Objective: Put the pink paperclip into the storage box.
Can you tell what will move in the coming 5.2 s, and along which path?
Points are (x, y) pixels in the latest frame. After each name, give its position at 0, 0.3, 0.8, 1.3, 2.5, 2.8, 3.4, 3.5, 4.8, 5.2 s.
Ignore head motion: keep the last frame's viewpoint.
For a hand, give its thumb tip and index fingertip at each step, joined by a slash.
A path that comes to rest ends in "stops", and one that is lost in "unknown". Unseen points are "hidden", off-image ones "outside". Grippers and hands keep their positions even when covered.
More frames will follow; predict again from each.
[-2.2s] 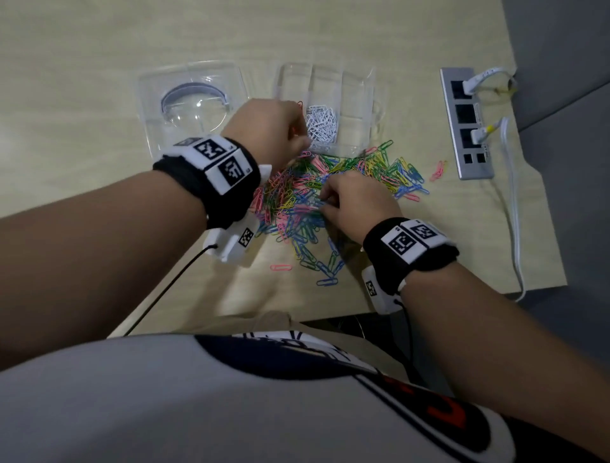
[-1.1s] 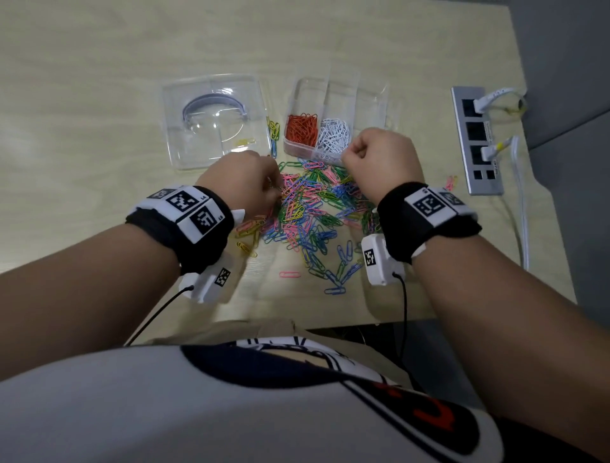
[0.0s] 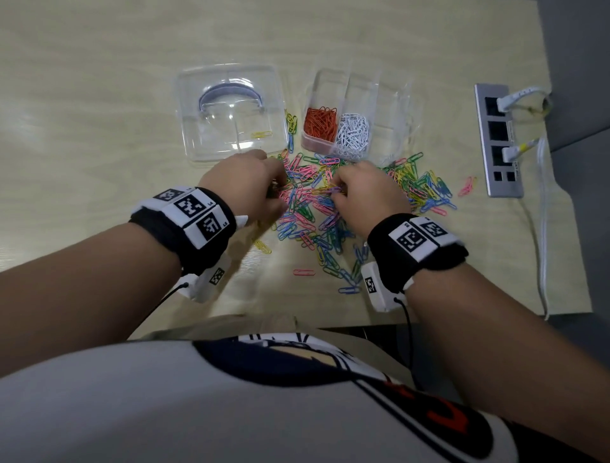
bunch of pink paperclips: hidden hidden (291, 191) (280, 182) (255, 199) (261, 201) (241, 212) (240, 214) (213, 218) (218, 214)
left hand: (287, 205)/(283, 183) (289, 194)/(289, 189) (294, 176)/(290, 175) (286, 144)/(288, 171) (250, 144)/(273, 185) (256, 148)/(277, 186) (241, 161)/(261, 194) (238, 162)/(259, 195) (216, 167)/(234, 203) (221, 170)/(234, 199)
right hand: (337, 189)/(334, 184) (333, 192)/(331, 185) (295, 187)/(297, 176) (303, 181)/(308, 181) (290, 191)/(287, 190) (278, 181)/(274, 183) (292, 188)/(293, 181) (290, 187)/(291, 183) (269, 178)/(265, 177) (243, 194)/(252, 193)

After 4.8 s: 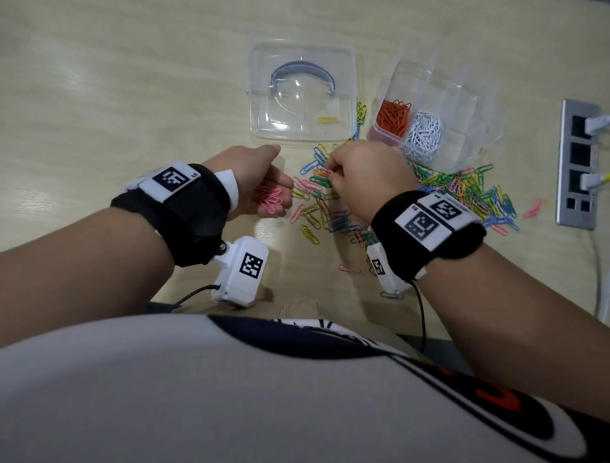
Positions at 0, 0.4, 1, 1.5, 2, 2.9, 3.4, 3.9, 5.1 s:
bunch of pink paperclips: (270, 199) (275, 195) (273, 195) (268, 188) (282, 195) (286, 192) (291, 193) (290, 187) (294, 180)
clear compartment storage box: (433, 114) (433, 114) (433, 114) (433, 114) (433, 114) (433, 114) (433, 114) (433, 114) (459, 104)
clear plastic lid with handle: (303, 91) (303, 91) (303, 91) (303, 91) (303, 91) (303, 91) (303, 91) (303, 90) (292, 71)
left hand: (281, 146)/(293, 186) (286, 150)/(295, 182) (283, 150)/(294, 183) (276, 149)/(287, 180) (295, 159)/(302, 180) (300, 155)/(305, 180) (303, 154)/(309, 181) (300, 151)/(310, 176) (305, 142)/(315, 169)
right hand: (331, 166)/(326, 165) (302, 179)/(309, 179) (316, 175)/(314, 176) (295, 193)/(293, 190) (292, 158)/(293, 165) (343, 159)/(348, 155) (328, 160)/(337, 165) (353, 130)/(340, 114) (364, 131)/(369, 134)

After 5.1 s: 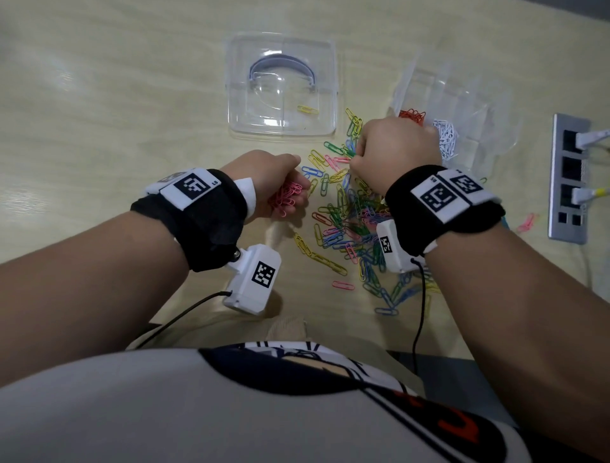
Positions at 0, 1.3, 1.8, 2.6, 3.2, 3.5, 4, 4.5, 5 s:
bunch of pink paperclips: (286, 197) (302, 194) (307, 192) (306, 200) (312, 195) (329, 195) (326, 198) (333, 199) (343, 197)
left hand: (298, 158)/(307, 185) (310, 154)/(324, 182) (315, 150)/(330, 181) (317, 162)/(328, 189) (323, 159)/(333, 186) (337, 156)/(350, 185) (333, 159)/(344, 185) (341, 164)/(355, 189) (352, 156)/(363, 181)
right hand: (357, 146)/(363, 148) (375, 154)/(380, 160) (357, 146)/(361, 156) (397, 162)/(374, 155) (361, 162)/(365, 167) (358, 151)/(352, 161) (346, 174)/(351, 180) (376, 165)/(374, 161) (359, 175)/(358, 178)

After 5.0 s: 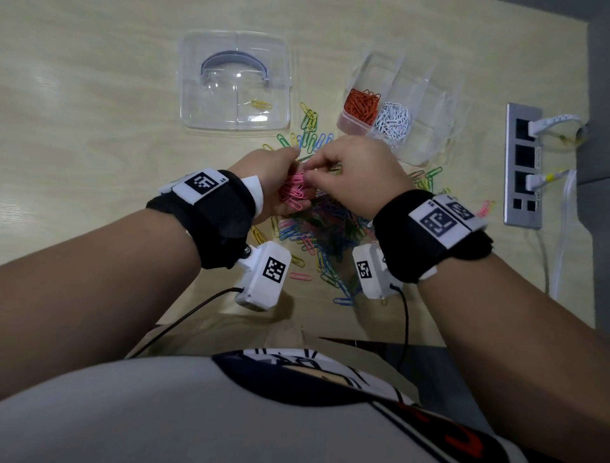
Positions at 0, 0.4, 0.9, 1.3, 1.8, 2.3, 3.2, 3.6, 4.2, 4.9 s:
bunch of pink paperclips: (295, 188) (285, 192) (275, 194) (287, 197) (298, 205) (307, 201) (317, 203) (308, 210) (317, 218) (301, 227)
left hand: (301, 148)/(313, 172) (290, 157)/(303, 181) (281, 157)/(293, 182) (292, 161)/(307, 183) (306, 169)/(318, 195) (311, 162)/(324, 186) (321, 171)/(333, 190) (310, 176)/(325, 199) (322, 186)/(333, 204) (307, 194)/(317, 213)
right hand: (306, 165)/(308, 169) (330, 158)/(330, 165) (328, 162)/(334, 160) (339, 148)/(326, 155) (350, 149)/(357, 156) (321, 178)/(327, 182) (340, 173)/(332, 172) (359, 166)/(353, 168) (349, 207)/(349, 196) (358, 197)/(353, 197)

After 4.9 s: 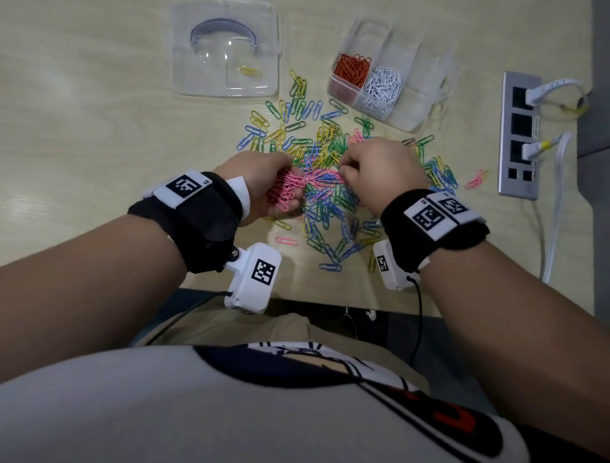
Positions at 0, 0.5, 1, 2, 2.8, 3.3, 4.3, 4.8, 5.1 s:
bunch of pink paperclips: (286, 189) (282, 191) (291, 192) (296, 188) (275, 187) (276, 185) (256, 185) stops
left hand: (292, 157)/(301, 174) (287, 157)/(295, 176) (299, 154)/(308, 173) (304, 157)/(309, 170) (287, 162)/(295, 169) (282, 151)/(293, 170) (262, 151)/(275, 171) stops
right hand: (345, 162)/(341, 164) (314, 171)/(316, 170) (306, 177)/(296, 173) (334, 172)/(314, 162) (324, 160)/(323, 160) (317, 163)/(318, 161) (318, 157)/(323, 153) (325, 162)/(322, 155) (301, 157)/(302, 156)

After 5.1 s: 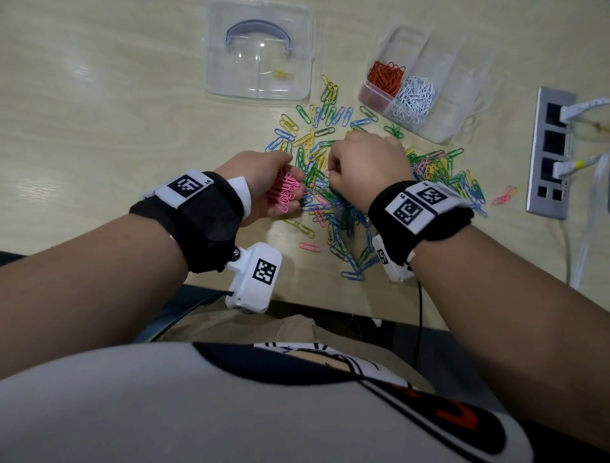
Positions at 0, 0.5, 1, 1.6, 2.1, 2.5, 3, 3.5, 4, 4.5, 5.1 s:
bunch of pink paperclips: (283, 190) (290, 192) (282, 200) (278, 195) (292, 198) (284, 197) (274, 196) (284, 193) (280, 193) (256, 181) (255, 184)
left hand: (291, 156)/(302, 178) (298, 151)/(309, 174) (308, 175)/(300, 182) (289, 162)/(297, 179) (297, 162)/(308, 181) (290, 162)/(300, 182) (279, 160)/(289, 180) (285, 157)/(300, 179) (286, 154)/(299, 175) (256, 146)/(271, 163) (255, 151)/(271, 172)
right hand: (329, 164)/(329, 161) (303, 169)/(301, 172) (334, 180)/(334, 178) (327, 176)/(333, 182) (327, 186)/(338, 188) (325, 191)/(333, 189) (310, 194)/(316, 191) (335, 172)/(338, 171) (288, 173)/(288, 174) (328, 162)/(326, 163) (321, 152)/(319, 154)

